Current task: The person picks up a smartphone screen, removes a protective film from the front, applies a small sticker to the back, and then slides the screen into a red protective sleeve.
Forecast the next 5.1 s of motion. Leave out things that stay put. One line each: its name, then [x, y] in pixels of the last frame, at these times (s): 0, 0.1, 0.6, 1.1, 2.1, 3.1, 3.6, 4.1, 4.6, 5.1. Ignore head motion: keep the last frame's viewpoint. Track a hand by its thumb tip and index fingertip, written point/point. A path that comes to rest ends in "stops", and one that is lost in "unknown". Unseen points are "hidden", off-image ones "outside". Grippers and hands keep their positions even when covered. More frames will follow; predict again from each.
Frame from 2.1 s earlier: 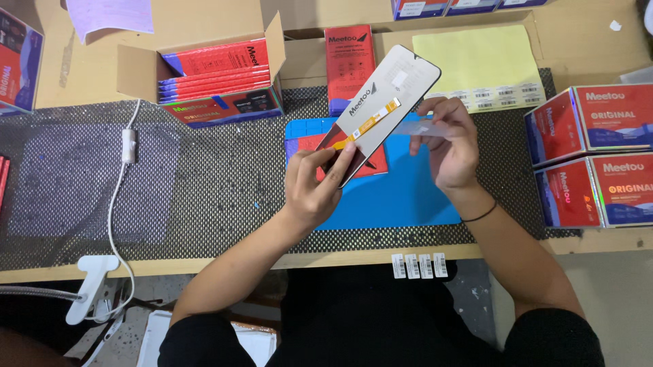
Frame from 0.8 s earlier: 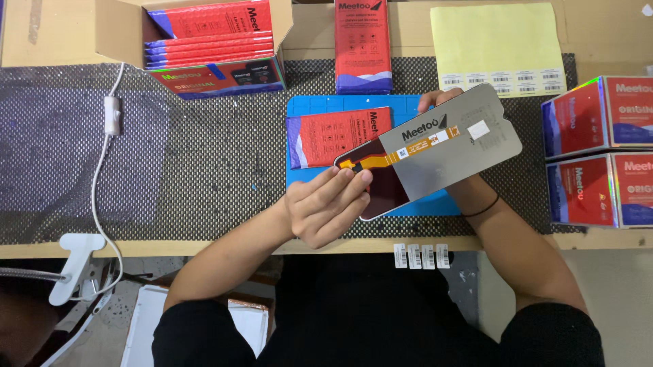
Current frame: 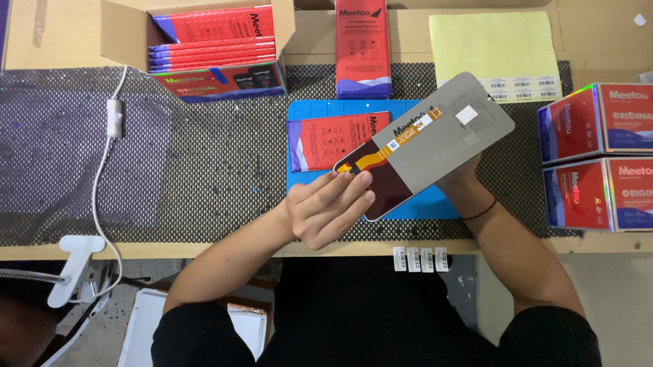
smartphone screen: [423, 146] [421, 144] [422, 142] [424, 149] [379, 86] [365, 84] [358, 73] [355, 71] [366, 75] [335, 45]
clear printed protective film: hidden hidden hidden [434, 163] [394, 123] [405, 131] [376, 151] [345, 189] [349, 197] [376, 167]
left hand: [358, 207]/[374, 195] [359, 208]/[375, 195] [365, 203]/[376, 196] [355, 162]/[360, 167] [367, 139]/[352, 131] [369, 146]/[342, 110] [351, 141]/[335, 107] [359, 149]/[336, 113] [375, 152]/[349, 107] [344, 131]/[310, 86]
right hand: [458, 144]/[447, 142] [458, 145]/[447, 142] [458, 117]/[443, 116] [470, 117]/[450, 120] [460, 106]/[461, 101] [481, 112]/[482, 111] [410, 193]/[415, 185] [348, 245]/[343, 247] [342, 251]/[334, 253] [429, 215]/[433, 203]

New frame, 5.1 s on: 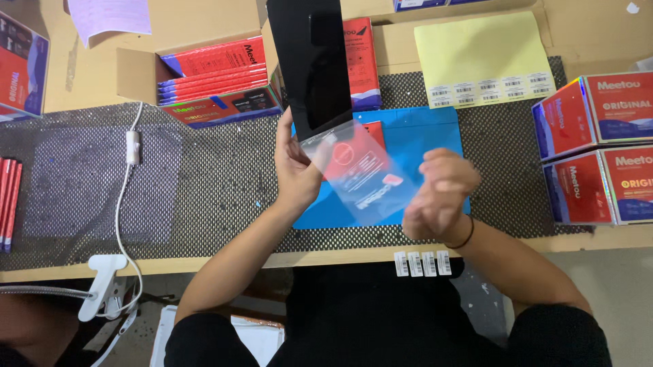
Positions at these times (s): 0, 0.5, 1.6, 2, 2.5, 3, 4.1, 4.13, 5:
smartphone screen: [311, 63] [313, 66] [365, 91] [395, 116] [400, 123] [400, 127] [399, 131] [399, 131] [393, 140]
clear printed protective film: [361, 171] [380, 153] [413, 152] [416, 144] [414, 142] [407, 135] [402, 132] [402, 132] [394, 140]
left hand: [328, 140]/[293, 101] [328, 145]/[291, 100] [357, 163]/[340, 117] [376, 173]/[370, 132] [379, 180]/[375, 135] [376, 180]/[375, 138] [373, 180]/[375, 143] [373, 181]/[375, 143] [377, 176]/[376, 150]
right hand: [409, 213]/[414, 201] [458, 161]/[456, 155] [492, 136]/[493, 133] [492, 119]/[488, 114] [481, 115]/[486, 114] [465, 95]/[467, 98] [458, 86]/[459, 89] [458, 86]/[458, 88] [444, 91]/[443, 95]

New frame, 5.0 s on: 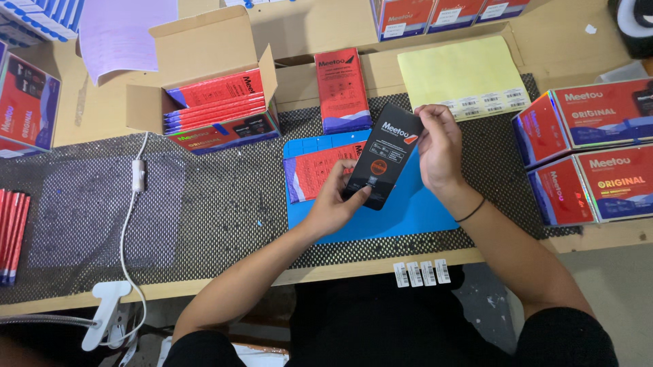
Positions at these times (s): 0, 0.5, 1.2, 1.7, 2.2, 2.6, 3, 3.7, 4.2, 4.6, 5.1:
smartphone screen: [384, 156] [382, 162] [381, 164] [380, 166] [380, 166] [379, 166] [378, 165] [377, 159] [377, 182] [365, 153] [349, 142]
left hand: [370, 189]/[369, 166] [376, 190]/[368, 174] [377, 191]/[369, 175] [377, 192]/[367, 178] [378, 192]/[368, 178] [376, 192]/[367, 178] [376, 189]/[367, 174] [370, 186]/[362, 172] [360, 205]/[376, 190] [351, 169]/[362, 153] [346, 168]/[346, 153]
right hand: [427, 110]/[426, 113] [419, 114]/[418, 120] [419, 114]/[418, 122] [415, 117]/[413, 121] [414, 117]/[411, 121] [412, 118]/[412, 117] [395, 133]/[406, 115] [418, 124]/[406, 116] [380, 170]/[370, 162] [377, 144]/[384, 146] [379, 198]/[389, 181]

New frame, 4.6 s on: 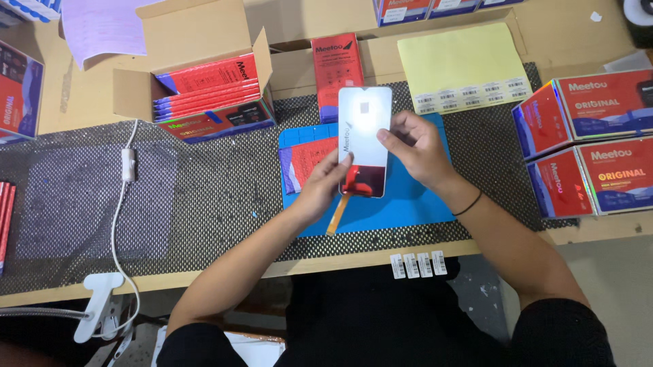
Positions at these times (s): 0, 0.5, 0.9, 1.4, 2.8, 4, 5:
smartphone screen: [363, 142] [347, 131] [352, 135] [351, 131] [371, 146] [371, 150] [373, 156]
small barcode sticker: [398, 266] [398, 266] [398, 266] [399, 259] [371, 147] [368, 149] [373, 152]
left hand: [349, 158]/[360, 142] [343, 158]/[344, 141] [349, 157]/[350, 139] [348, 157]/[348, 142] [364, 171]/[361, 168] [366, 171]/[369, 169] [369, 179]/[367, 169]
right hand: [377, 133]/[383, 135] [377, 189]/[387, 171] [394, 276]/[391, 257] [394, 266]/[408, 258] [373, 144]/[375, 133] [378, 148]/[375, 120] [358, 162]/[376, 121]

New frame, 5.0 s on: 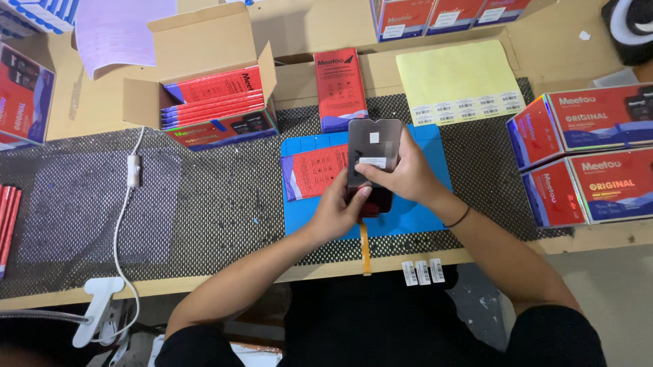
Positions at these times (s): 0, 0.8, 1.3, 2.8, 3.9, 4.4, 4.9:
smartphone screen: [372, 166] [404, 123] [422, 103] hidden hidden hidden hidden
red Meetoo sleeve: [324, 171] [335, 169] [342, 170] [342, 157] [220, 95] [210, 95] hidden
small barcode sticker: [372, 162] [408, 117] [428, 100] hidden hidden hidden hidden
left hand: [369, 188]/[367, 178] [358, 176]/[346, 143] [370, 192]/[346, 148] [331, 156]/[325, 126] [200, 105]/[211, 90] [238, 96]/[234, 90] [349, 172]/[354, 164]
right hand: [358, 172]/[375, 132] [418, 115]/[445, 74] [435, 105]/[480, 76] [371, 152]/[370, 131] [374, 149]/[371, 127] [369, 154]/[364, 134] [355, 175]/[354, 174]

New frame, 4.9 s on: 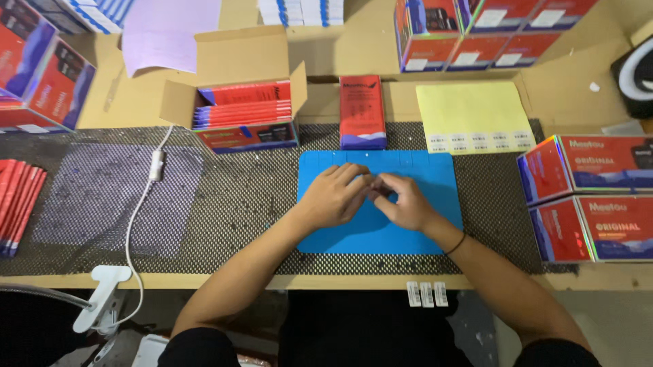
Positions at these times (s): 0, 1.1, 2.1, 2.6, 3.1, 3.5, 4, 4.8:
red Meetoo sleeve: [362, 111] [362, 111] [363, 120] [404, 155] [365, 172] [352, 168] [347, 165] [327, 155]
smartphone screen: hidden hidden hidden hidden hidden hidden [406, 141] [414, 169]
left hand: [367, 190]/[372, 182] [369, 189]/[367, 181] [352, 158]/[359, 147] [349, 179]/[376, 167] [376, 204]/[363, 142] [358, 190]/[368, 148] [356, 191]/[371, 153] [352, 179]/[323, 146]
right hand: [370, 193]/[370, 192] [373, 193]/[379, 196] [394, 162]/[390, 160] [443, 129]/[446, 119] [401, 162]/[402, 148] [402, 154]/[393, 146] [428, 134]/[414, 139] [446, 118]/[438, 138]

